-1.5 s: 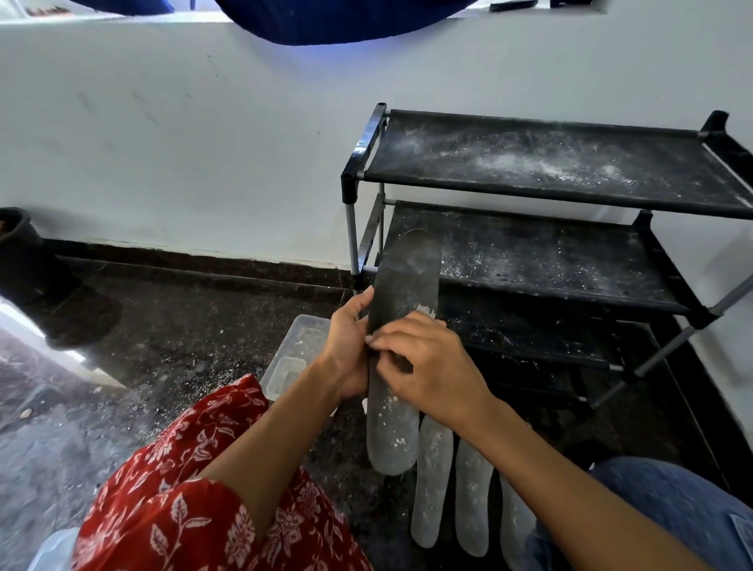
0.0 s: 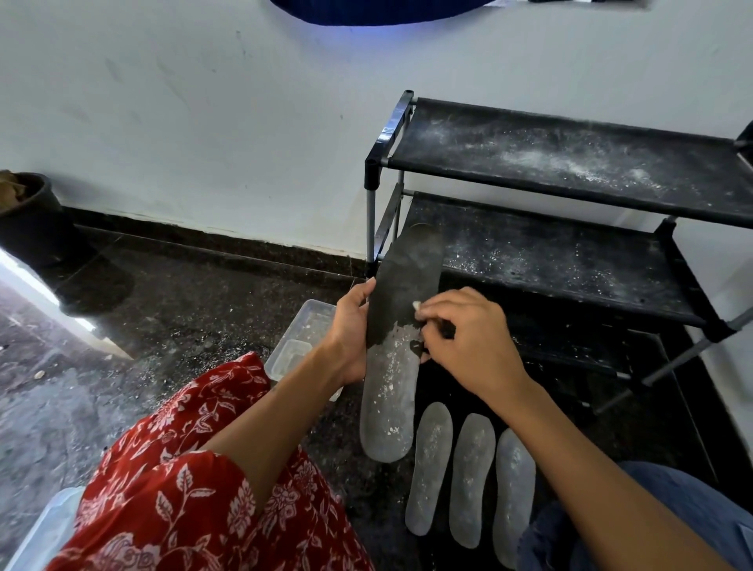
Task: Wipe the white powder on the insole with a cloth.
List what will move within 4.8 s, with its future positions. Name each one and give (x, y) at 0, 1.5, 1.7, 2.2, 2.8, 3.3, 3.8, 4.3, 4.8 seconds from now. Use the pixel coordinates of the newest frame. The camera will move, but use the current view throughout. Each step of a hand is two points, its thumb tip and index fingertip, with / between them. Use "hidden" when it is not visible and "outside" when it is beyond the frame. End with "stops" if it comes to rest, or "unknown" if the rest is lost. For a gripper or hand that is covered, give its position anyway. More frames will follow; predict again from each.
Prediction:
dark grey insole: (398, 341) (403, 331) (403, 330) (407, 300) (407, 311) (399, 312) (400, 296) (397, 297) (398, 290)
small white cloth: (418, 308) (403, 295) (397, 301) (382, 307) (373, 340) (388, 330) (395, 308) (395, 312) (397, 302)
left hand: (380, 279)/(423, 307) (385, 280)/(433, 311) (386, 277)/(436, 308) (383, 267)/(435, 299) (385, 274)/(435, 309) (377, 267)/(433, 301) (376, 264)/(426, 295) (371, 264)/(423, 294) (375, 269)/(423, 298)
right hand: (430, 321)/(417, 314) (418, 318)/(405, 303) (413, 325)/(397, 310) (401, 332)/(383, 316) (388, 357)/(371, 351) (401, 350)/(387, 344) (412, 326)/(396, 316) (410, 332)/(398, 321) (412, 319)/(399, 306)

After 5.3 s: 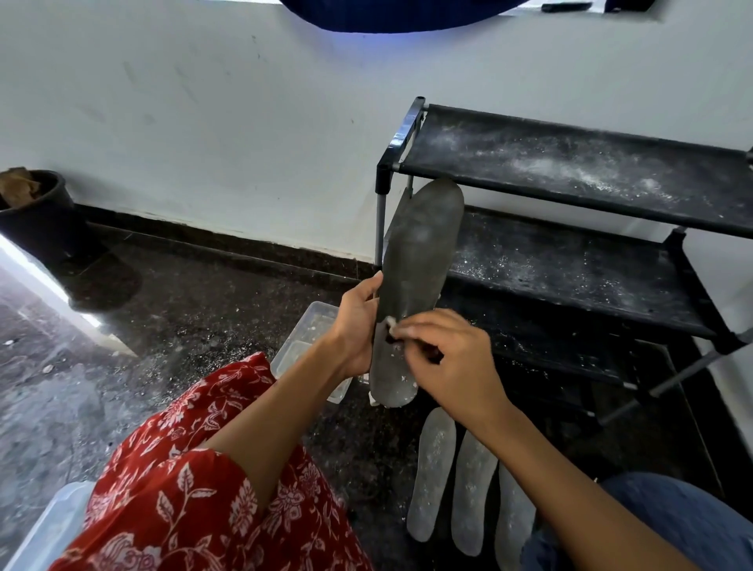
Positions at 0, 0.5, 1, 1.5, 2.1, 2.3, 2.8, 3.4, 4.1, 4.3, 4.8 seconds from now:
dark grey insole: (411, 292) (415, 284) (422, 272) (418, 268) (413, 270) (408, 265) (409, 261) (411, 263) (403, 264) stops
small white cloth: (391, 323) (380, 318) (389, 307) (383, 315) (386, 339) (405, 303) (401, 313) (415, 298) (400, 345) (404, 333) (402, 341)
left hand: (387, 275)/(437, 304) (385, 273)/(438, 301) (390, 274)/(437, 295) (385, 269)/(431, 292) (380, 270)/(429, 297) (378, 266)/(428, 290) (378, 268)/(426, 290) (379, 270)/(423, 292) (374, 272)/(420, 295) stops
right hand: (408, 336)/(393, 328) (397, 341)/(379, 328) (405, 329)/(392, 315) (402, 340)/(385, 328) (406, 351)/(389, 345) (421, 326)/(409, 308) (414, 333)/(404, 317) (426, 328)/(417, 309) (413, 370)/(401, 364) (416, 357)/(405, 346) (412, 364)/(401, 354)

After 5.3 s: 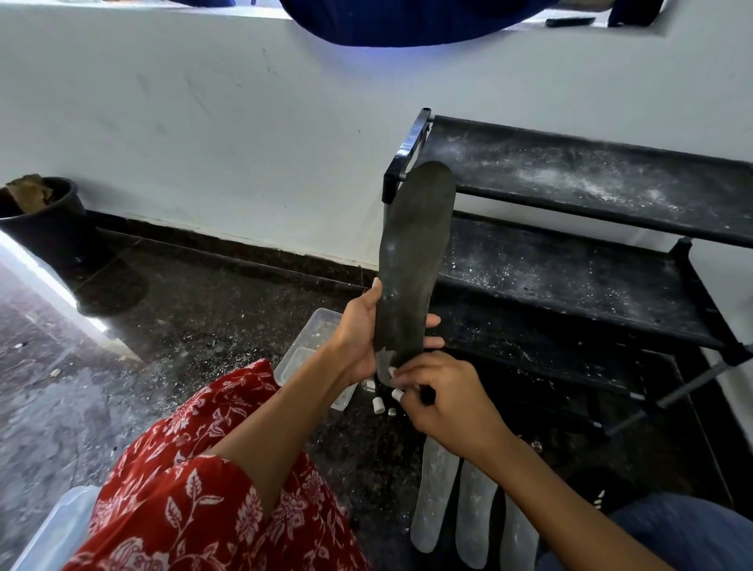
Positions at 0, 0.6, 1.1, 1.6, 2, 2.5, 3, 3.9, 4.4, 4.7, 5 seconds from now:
dark grey insole: (411, 274) (411, 270) (412, 270) (410, 271) (410, 274) (411, 272) (410, 273) (406, 277) (411, 309) (409, 374) (409, 416)
small white cloth: (393, 372) (401, 335) (393, 346) (379, 395) (383, 363) (392, 353) (406, 341) (394, 388) (400, 426) (438, 447) (427, 473)
left hand: (380, 279)/(428, 303) (381, 278)/(430, 302) (384, 281)/(434, 305) (381, 281)/(430, 303) (381, 282)/(430, 304) (380, 280)/(430, 302) (380, 282)/(430, 305) (376, 282)/(425, 307) (384, 310)/(426, 342) (401, 356)/(419, 393) (399, 406)/(395, 415)
right hand: (407, 388)/(393, 385) (414, 355)/(399, 344) (410, 361)/(392, 353) (400, 403)/(384, 404) (404, 384)/(385, 375) (412, 372)/(390, 363) (424, 366)/(407, 351) (409, 397)/(396, 400) (405, 428)/(396, 430) (445, 440)/(430, 438) (437, 463)/(417, 455)

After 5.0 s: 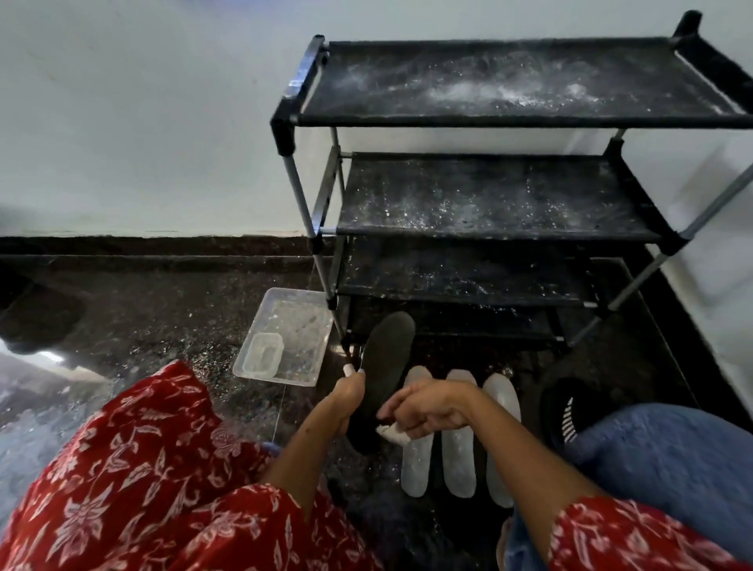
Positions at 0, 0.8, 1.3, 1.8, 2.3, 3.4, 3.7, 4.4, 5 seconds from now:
dark grey insole: (380, 379) (376, 419) (374, 440) stops
dark grey insole: (416, 445) (416, 445) (416, 445) (416, 445) (417, 443) (420, 377) (438, 336) (426, 316) (402, 313)
small white cloth: (393, 434) (388, 481) (382, 481) (419, 474) (415, 475) (428, 413) (460, 376) (450, 345) (461, 314)
right hand: (401, 423)/(380, 419) (393, 470)/(384, 472) (387, 471)/(382, 456) (421, 467)/(424, 460) (416, 469)/(433, 458) (435, 416)/(432, 406) (469, 372)/(460, 363) (456, 343)/(454, 332) (462, 305)/(454, 284)

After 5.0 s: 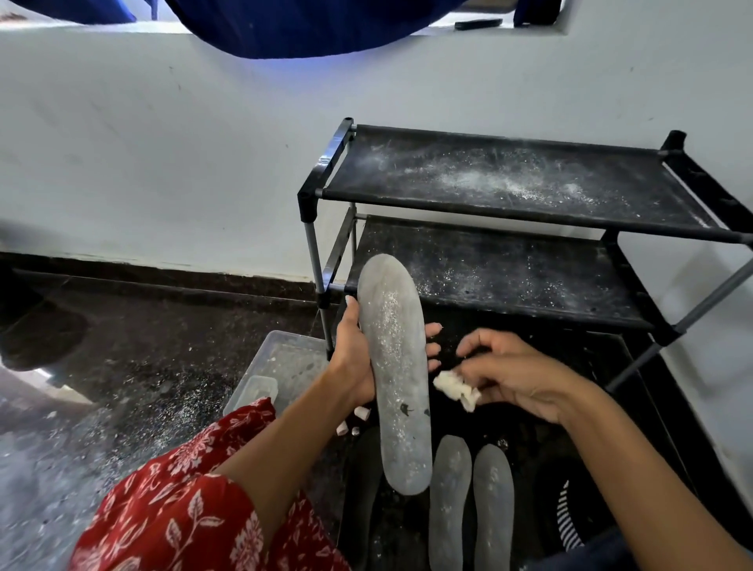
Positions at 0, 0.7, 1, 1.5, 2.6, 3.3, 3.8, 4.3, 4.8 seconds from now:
dark grey insole: (399, 373) (431, 408) (431, 415) (429, 423) (424, 420) (422, 415) (426, 417) (427, 421) (427, 426)
small white cloth: (456, 389) (463, 289) (439, 308) (435, 307) (466, 324) (458, 319) (454, 309) (440, 309) (441, 314)
left hand: (351, 299)/(422, 318) (419, 318)/(481, 356) (422, 323)/(482, 358) (426, 328)/(486, 368) (418, 326)/(482, 365) (411, 320)/(475, 357) (415, 321)/(479, 363) (410, 325)/(481, 371) (420, 330)/(479, 368)
right hand: (458, 380)/(452, 357) (468, 301)/(463, 285) (451, 324)/(438, 309) (448, 326)/(438, 313) (470, 336)/(467, 333) (466, 324)/(458, 317) (462, 318)/(453, 309) (451, 323)/(440, 313) (447, 328)/(440, 317)

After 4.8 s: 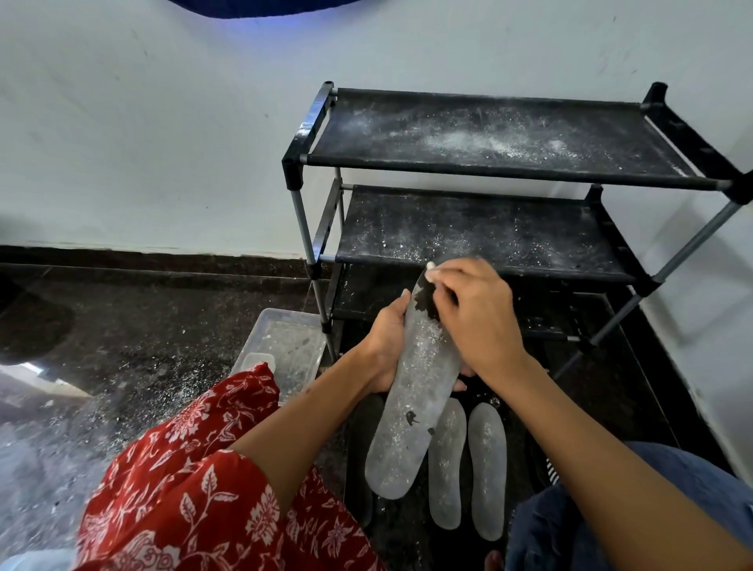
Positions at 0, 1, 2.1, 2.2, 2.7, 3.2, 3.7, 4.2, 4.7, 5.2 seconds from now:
dark grey insole: (422, 376) (413, 369) (408, 368) (408, 366) (405, 354) (403, 350) (404, 350) (403, 355) (402, 353) (406, 343)
small white cloth: (431, 270) (393, 306) (385, 328) (385, 329) (391, 307) (405, 310) (416, 299) (421, 306) (411, 337) (420, 312)
left hand: (411, 289)/(469, 319) (364, 256)/(456, 300) (350, 254)/(444, 294) (347, 254)/(444, 292) (356, 251)/(440, 284) (367, 262)/(430, 282) (369, 262)/(434, 289) (374, 264)/(439, 294) (369, 268)/(424, 292) (369, 267)/(432, 292)
right hand: (437, 283)/(430, 273) (408, 322)/(392, 314) (399, 337)/(385, 339) (397, 331)/(386, 333) (407, 319)/(394, 313) (420, 316)/(411, 314) (425, 306)/(419, 303) (431, 313)/(421, 310) (415, 343)/(409, 342) (428, 320)/(421, 320)

